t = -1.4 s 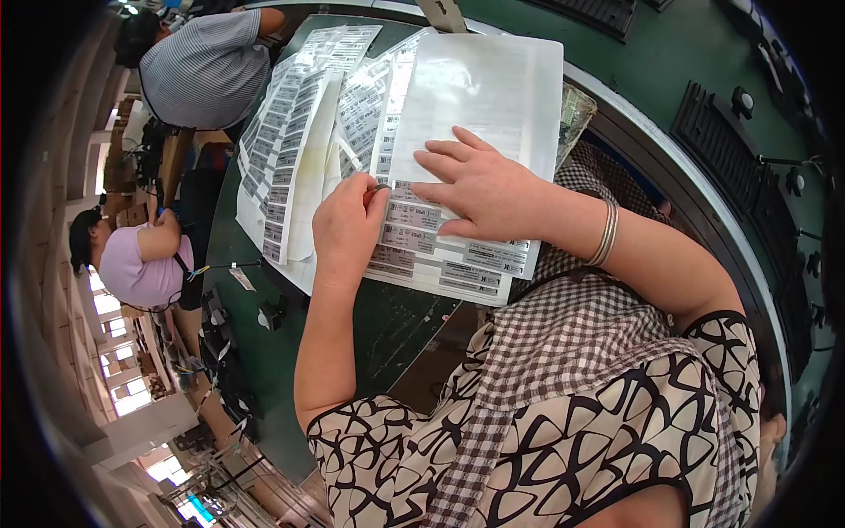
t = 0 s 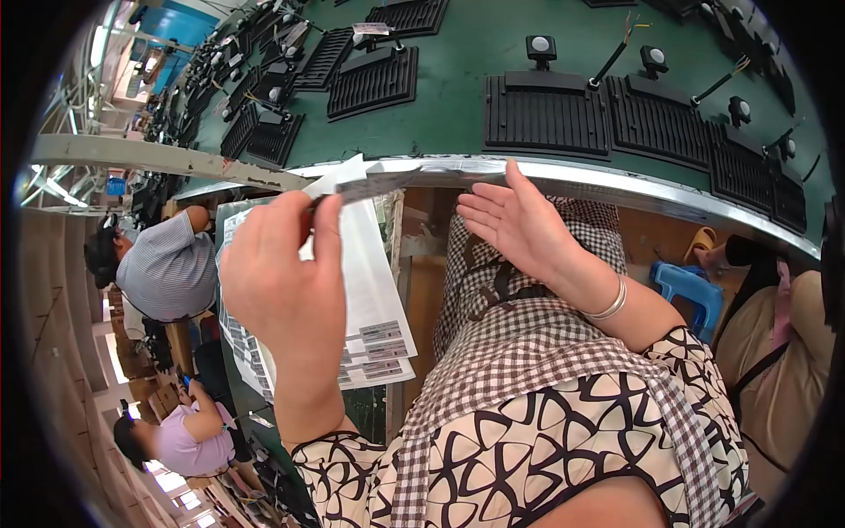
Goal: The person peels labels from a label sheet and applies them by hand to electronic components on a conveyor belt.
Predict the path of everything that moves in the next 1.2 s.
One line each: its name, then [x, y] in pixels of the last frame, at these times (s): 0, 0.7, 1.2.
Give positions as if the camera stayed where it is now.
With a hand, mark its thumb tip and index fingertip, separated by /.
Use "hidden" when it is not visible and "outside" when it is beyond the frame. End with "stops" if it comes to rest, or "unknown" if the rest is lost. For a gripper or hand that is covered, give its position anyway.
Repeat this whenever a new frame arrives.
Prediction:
silver printed label strip: [409, 180] [494, 219] [482, 228]
left hand: [333, 203]/[312, 209] [457, 249]/[441, 243] [448, 219]/[432, 216]
right hand: [512, 161]/[474, 192] [506, 159]/[469, 177] [496, 180]/[453, 197]

